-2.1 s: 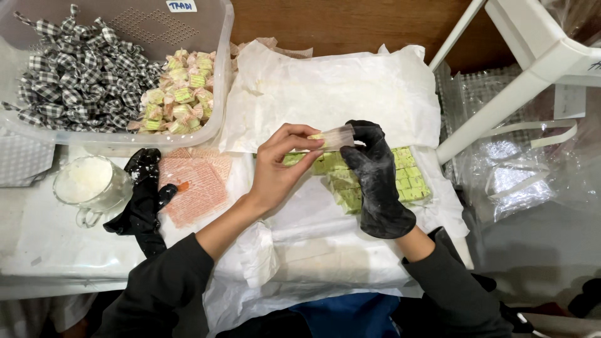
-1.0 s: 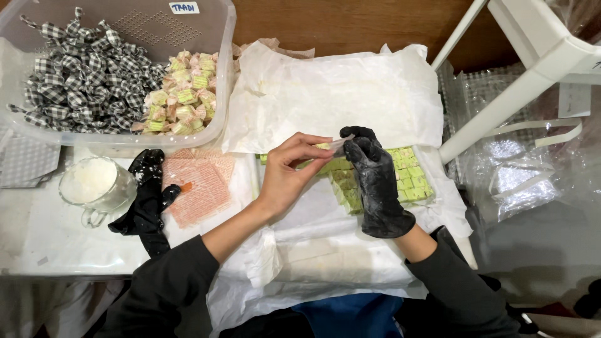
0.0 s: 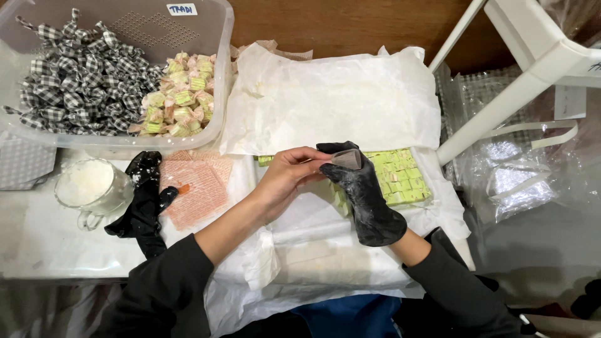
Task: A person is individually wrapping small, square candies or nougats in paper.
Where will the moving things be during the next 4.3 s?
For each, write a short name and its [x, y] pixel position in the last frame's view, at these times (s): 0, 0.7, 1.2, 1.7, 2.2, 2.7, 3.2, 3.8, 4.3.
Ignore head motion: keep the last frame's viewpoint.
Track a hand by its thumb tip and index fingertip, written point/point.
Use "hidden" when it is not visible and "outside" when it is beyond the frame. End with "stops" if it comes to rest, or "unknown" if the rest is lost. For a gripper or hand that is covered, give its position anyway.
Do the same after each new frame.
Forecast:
left hand: [327, 165]/[330, 157] [325, 165]/[324, 161] [328, 167]/[325, 161] [332, 167]/[329, 158] [324, 160]/[329, 153] [324, 163]/[326, 156] [327, 162]/[328, 156] [334, 171]/[334, 164] [335, 173]/[321, 168]
right hand: [311, 172]/[323, 144] [321, 164]/[330, 149] [327, 159]/[338, 156] [342, 148]/[348, 143] [301, 169]/[319, 146] [318, 165]/[323, 148] [331, 158]/[333, 151] [337, 151]/[341, 150] [337, 155]/[335, 157]

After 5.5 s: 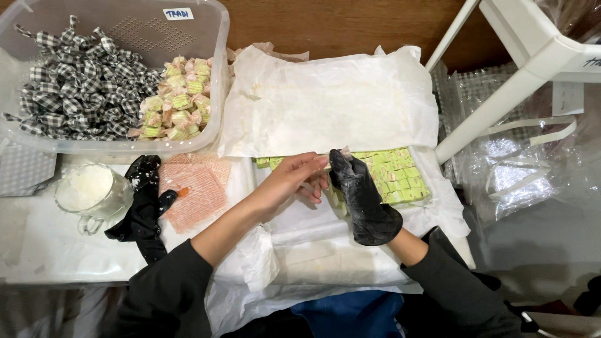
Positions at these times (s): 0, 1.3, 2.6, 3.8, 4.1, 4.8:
left hand: [327, 160]/[330, 177] [334, 179]/[320, 160] [328, 173]/[320, 157] [327, 167]/[317, 156] [327, 166]/[317, 163] [321, 165]/[315, 160]
right hand: [326, 156]/[324, 167] [333, 156]/[334, 153] [340, 145]/[335, 150] [332, 153]/[338, 140] [336, 152]/[340, 142] [348, 141]/[339, 148]

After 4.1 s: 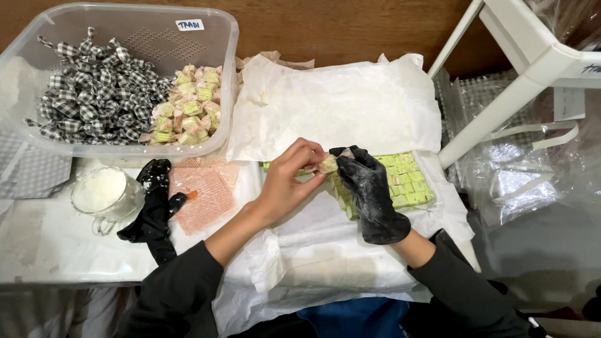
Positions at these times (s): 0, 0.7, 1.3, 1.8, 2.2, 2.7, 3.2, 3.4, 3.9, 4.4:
green nougat in pink translucent wrapper: [328, 164] [326, 162] [328, 164] [338, 155] [334, 153] [334, 157] [340, 152] [338, 152] [332, 157] [333, 157]
left hand: [331, 171]/[321, 168] [325, 170]/[320, 165] [328, 172]/[322, 165] [327, 164]/[325, 160] [324, 162]/[321, 159] [318, 156]/[321, 161] [323, 158]/[325, 157] [320, 151]/[325, 162] [319, 155]/[323, 170] [322, 162]/[324, 168]
right hand: [339, 158]/[343, 148] [351, 147]/[342, 154] [340, 154]/[343, 154] [349, 146]/[346, 145] [333, 155]/[337, 146] [330, 160]/[336, 143] [338, 153]/[339, 138] [335, 161]/[340, 139] [325, 167]/[336, 144] [329, 162]/[335, 143]

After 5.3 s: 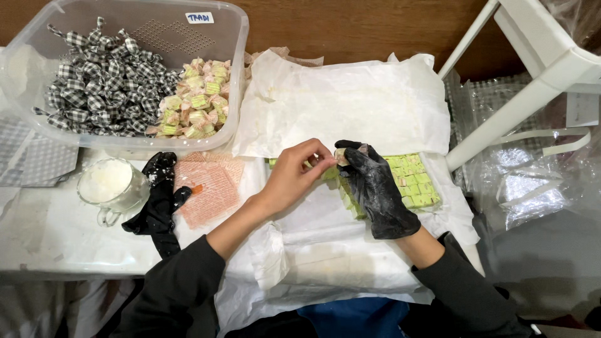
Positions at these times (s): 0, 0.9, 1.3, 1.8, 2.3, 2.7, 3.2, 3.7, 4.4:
green nougat in pink translucent wrapper: [342, 156] [338, 157] [341, 156] [344, 162] [344, 164] [343, 163] [343, 154] [345, 157] [320, 161]
left hand: [336, 161]/[332, 161] [331, 156]/[331, 178] [328, 152]/[324, 175] [332, 162]/[328, 187] [332, 162]/[328, 186] [332, 162]/[327, 185] [326, 155]/[328, 179] [342, 176]/[344, 146] [322, 171]/[321, 152]
right hand: [348, 154]/[345, 145] [346, 155]/[350, 149] [367, 144]/[348, 164] [354, 152]/[351, 154] [354, 152]/[351, 153] [355, 147]/[351, 159] [328, 165]/[336, 140] [334, 163]/[341, 140] [325, 179]/[330, 140]

